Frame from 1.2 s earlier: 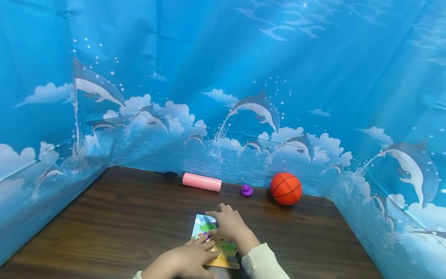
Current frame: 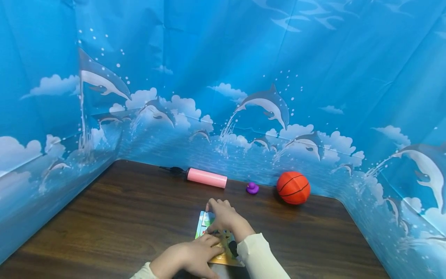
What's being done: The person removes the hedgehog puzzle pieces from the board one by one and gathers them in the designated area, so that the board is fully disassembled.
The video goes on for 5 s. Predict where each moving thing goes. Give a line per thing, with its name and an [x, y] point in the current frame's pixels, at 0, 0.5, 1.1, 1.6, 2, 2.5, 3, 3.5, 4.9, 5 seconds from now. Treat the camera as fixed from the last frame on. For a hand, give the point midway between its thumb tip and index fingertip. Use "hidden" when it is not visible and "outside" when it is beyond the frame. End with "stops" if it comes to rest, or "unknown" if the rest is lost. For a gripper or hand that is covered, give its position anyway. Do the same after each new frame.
puzzle corner piece with sky and green leaves: [208, 220] [211, 219] [254, 218] [267, 224] stops
puzzle edge piece with purple head spikes: [222, 221] [222, 221] [222, 221] [222, 221] [222, 221] [221, 218] [220, 218] [220, 219] [292, 226] [291, 226]
right hand: [202, 222] [204, 217] [253, 210] [265, 212] [216, 223] [210, 226] [211, 226] [211, 225] [290, 217] [290, 214]

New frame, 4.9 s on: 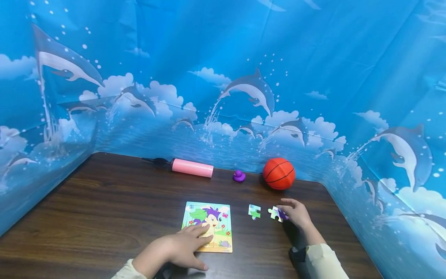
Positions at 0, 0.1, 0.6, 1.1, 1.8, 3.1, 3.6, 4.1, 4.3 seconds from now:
puzzle corner piece with pink butterfly: [223, 213] [223, 213] [223, 213] [223, 215] [222, 213] [299, 220] stops
right hand: [276, 204] [275, 201] [224, 211] [212, 220] [211, 220] [298, 215] [278, 205] [188, 222] [183, 227]

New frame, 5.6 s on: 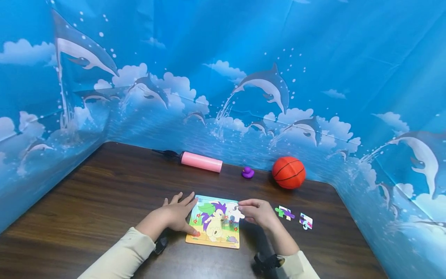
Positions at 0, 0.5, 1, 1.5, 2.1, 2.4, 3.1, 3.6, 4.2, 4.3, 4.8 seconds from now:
puzzle edge piece with red flowers and purple spikes: [235, 212] [263, 227] stops
puzzle piece with cream hedgehog body: [215, 223] [215, 223] [215, 223] [215, 223] [214, 221] [215, 216] [218, 214] [270, 224] [284, 231] stops
right hand: [233, 206] [261, 219] [258, 214] [211, 217] [209, 218] [209, 217] [219, 206] [270, 216] [287, 225] [286, 223] [228, 220]

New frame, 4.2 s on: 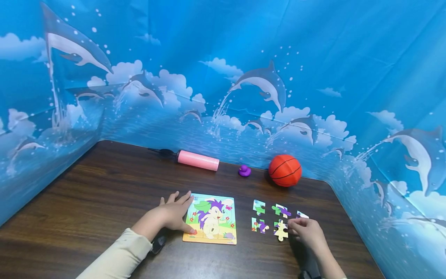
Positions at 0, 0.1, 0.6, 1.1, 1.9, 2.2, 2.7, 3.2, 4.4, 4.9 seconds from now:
puzzle edge piece with hedgehog chin and red flower: [226, 221] [226, 221] [226, 221] [226, 218] [233, 210] [268, 217] [304, 235] [301, 236] stops
right hand: [283, 223] [283, 221] [225, 219] [215, 221] [236, 206] [270, 213] [305, 230] unknown

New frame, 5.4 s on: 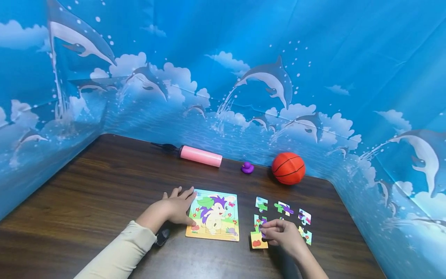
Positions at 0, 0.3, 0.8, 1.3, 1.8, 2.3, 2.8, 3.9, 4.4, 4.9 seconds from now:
yellow puzzle edge piece with hedgehog feet: [213, 230] [213, 230] [213, 230] [213, 230] [211, 225] [213, 225] [251, 230] hidden hidden hidden
right hand: [256, 229] [260, 234] [245, 223] [203, 227] [204, 229] [209, 220] [252, 222] [249, 228] [223, 223] [222, 224]

